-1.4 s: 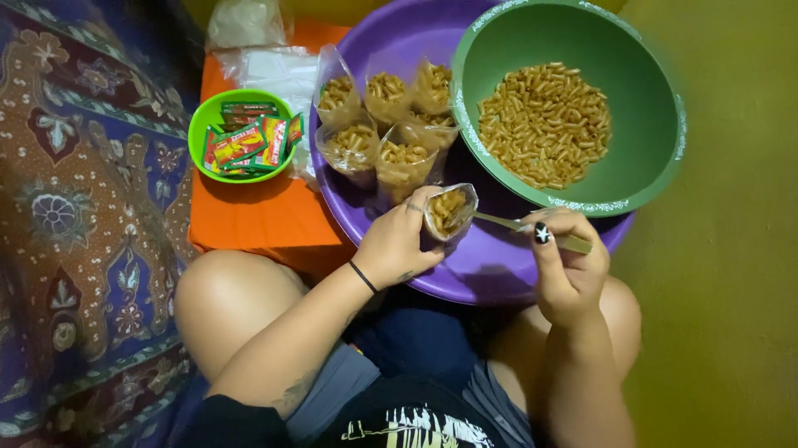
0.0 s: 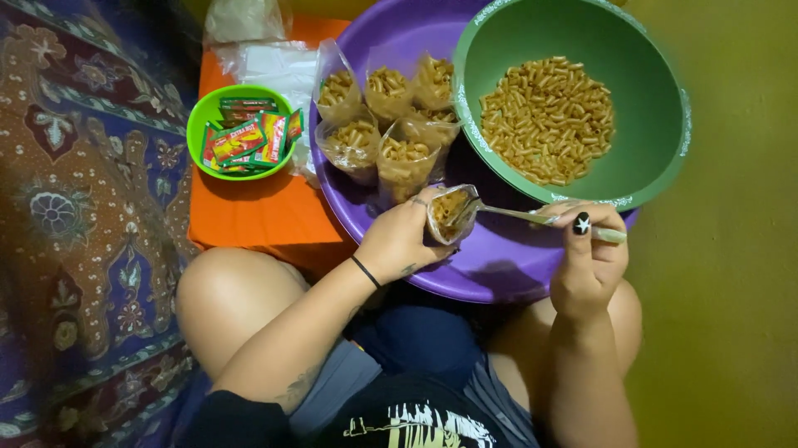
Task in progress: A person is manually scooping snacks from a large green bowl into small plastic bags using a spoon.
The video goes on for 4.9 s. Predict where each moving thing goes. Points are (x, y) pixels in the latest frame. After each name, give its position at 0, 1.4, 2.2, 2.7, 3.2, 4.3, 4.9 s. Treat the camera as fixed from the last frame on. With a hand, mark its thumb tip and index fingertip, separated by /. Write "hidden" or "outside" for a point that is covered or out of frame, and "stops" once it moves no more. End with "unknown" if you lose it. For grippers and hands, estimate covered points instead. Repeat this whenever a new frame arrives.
metal spoon: (530, 217) (583, 198) (593, 169) (585, 177) (577, 173) (512, 224) (515, 228)
right hand: (579, 218)/(559, 226) (628, 209)/(627, 210) (627, 168)/(617, 169) (640, 166)/(617, 173) (644, 169)/(619, 172) (532, 228)/(518, 237) (541, 234)/(528, 241)

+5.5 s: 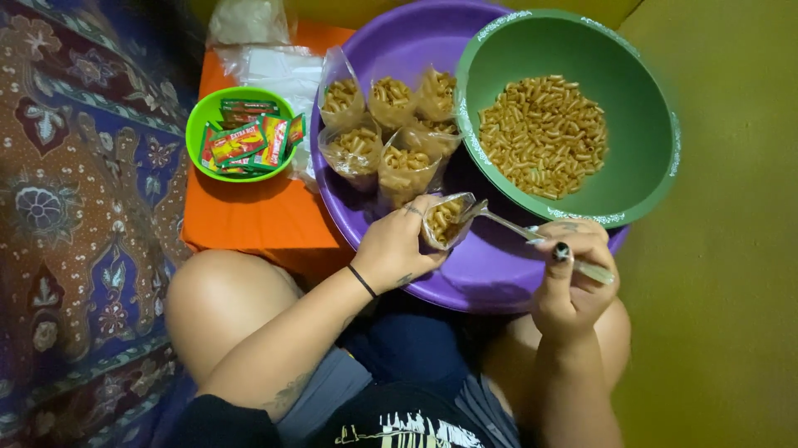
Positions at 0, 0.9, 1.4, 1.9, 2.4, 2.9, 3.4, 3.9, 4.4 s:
metal spoon: (526, 234) (516, 233) (591, 120) (557, 149) (555, 160) (570, 172) (534, 192) (517, 229) (522, 226)
right hand: (554, 244)/(535, 247) (546, 236)/(531, 246) (624, 131)/(625, 117) (585, 150)/(571, 143) (588, 159)/(575, 154) (620, 164)/(611, 164) (585, 199)/(571, 195) (558, 238)/(538, 243) (564, 234)/(543, 242)

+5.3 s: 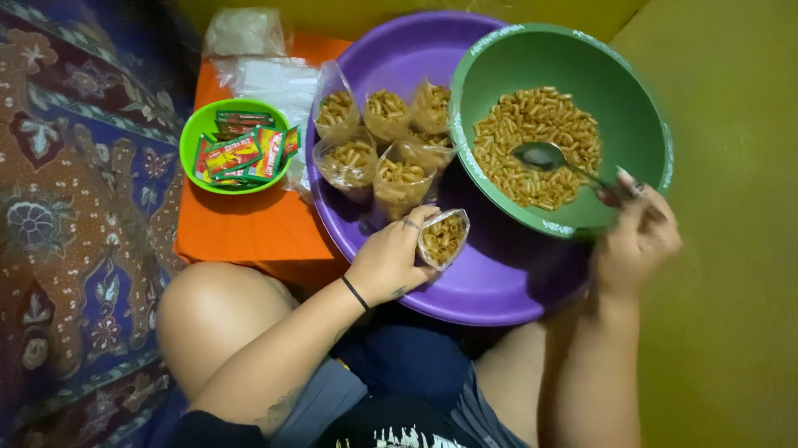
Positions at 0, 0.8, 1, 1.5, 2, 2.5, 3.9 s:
metal spoon: (586, 177) (550, 189) (555, 194) (544, 210) (506, 240) (521, 234) (552, 193)
left hand: (432, 272)/(432, 210) (436, 267)/(435, 210) (445, 276)/(434, 208) (436, 267)/(431, 210) (443, 259)/(435, 215) stops
right hand: (635, 189)/(625, 175) (588, 191)/(577, 185) (604, 187)/(591, 188) (598, 205)/(595, 199) (539, 247)/(526, 250) (561, 243)/(542, 246) (593, 188)/(581, 187)

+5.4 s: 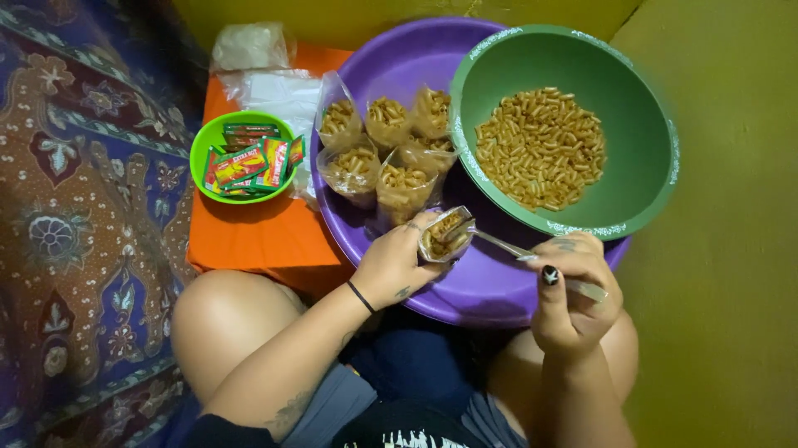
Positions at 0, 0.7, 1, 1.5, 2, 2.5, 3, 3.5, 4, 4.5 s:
metal spoon: (517, 253) (503, 248) (495, 246) (504, 241) (516, 254) (506, 254) (543, 220) (544, 156) (542, 170) (557, 166)
left hand: (448, 268)/(439, 222) (449, 275)/(439, 223) (448, 270)/(437, 213) (442, 262)/(440, 217) (440, 273)/(439, 222) (448, 272)/(435, 222) (460, 261)/(441, 218) (463, 281)/(440, 213) stops
right hand: (544, 267)/(527, 262) (529, 251)/(516, 258) (519, 248)/(508, 256) (529, 246)/(519, 257) (547, 263)/(532, 267) (537, 263)/(527, 271) (586, 243)/(579, 233) (571, 159)/(566, 154) (567, 163)/(557, 165) (603, 158)/(591, 156)

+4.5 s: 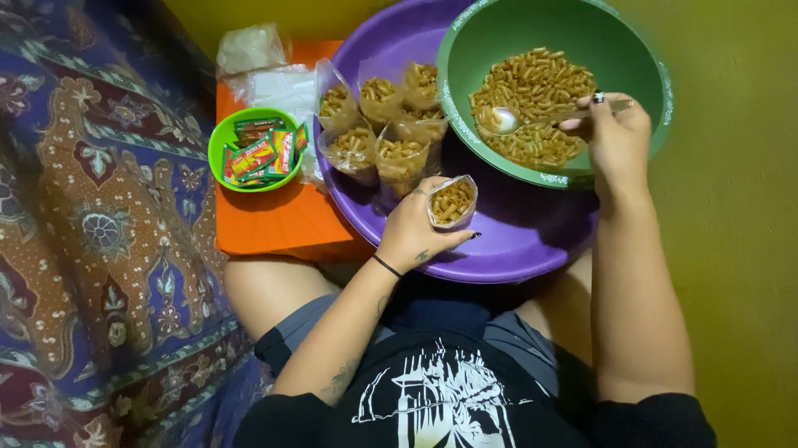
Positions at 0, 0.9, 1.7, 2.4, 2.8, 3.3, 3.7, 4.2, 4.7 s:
metal spoon: (555, 116) (491, 197) (569, 193) hidden hidden hidden hidden (492, 158) (514, 140)
left hand: (469, 238)/(445, 186) (467, 227)/(440, 178) (434, 191)/(420, 174) (427, 189)/(417, 178) (423, 178)/(419, 169) (428, 192)/(418, 175) (450, 213)/(432, 190) (439, 204)/(421, 197) (423, 186)/(408, 172)
right hand: (600, 100)/(587, 101) (515, 204)/(509, 211) (597, 137)/(567, 143) (467, 178)/(471, 167) (456, 189)/(465, 182) (461, 187)/(466, 168) (458, 181)/(470, 162) (467, 166)/(478, 157) (526, 132)/(509, 129)

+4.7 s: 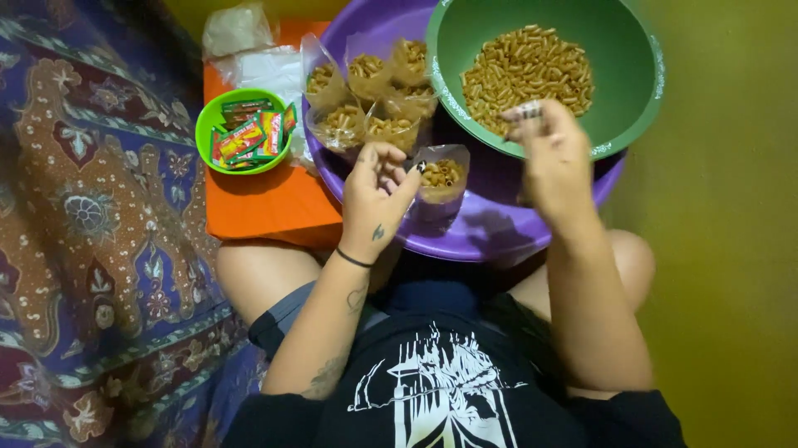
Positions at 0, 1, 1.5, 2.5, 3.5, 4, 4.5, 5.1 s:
metal spoon: (509, 127) (543, 101) (534, 119) (522, 146) (486, 161) (551, 95) (550, 87) (527, 107)
left hand: (417, 172)/(401, 159) (440, 224)/(407, 172) (453, 221)/(445, 173) (452, 218)/(439, 171) (452, 207)/(437, 163) (452, 209)/(431, 169) stops
right hand: (520, 116)/(503, 114) (566, 100)/(563, 97) (556, 109)/(553, 109) (553, 135)/(537, 128) (509, 165)/(512, 172) (582, 89)/(575, 88) (580, 87)/(578, 80) (561, 94)/(552, 94)

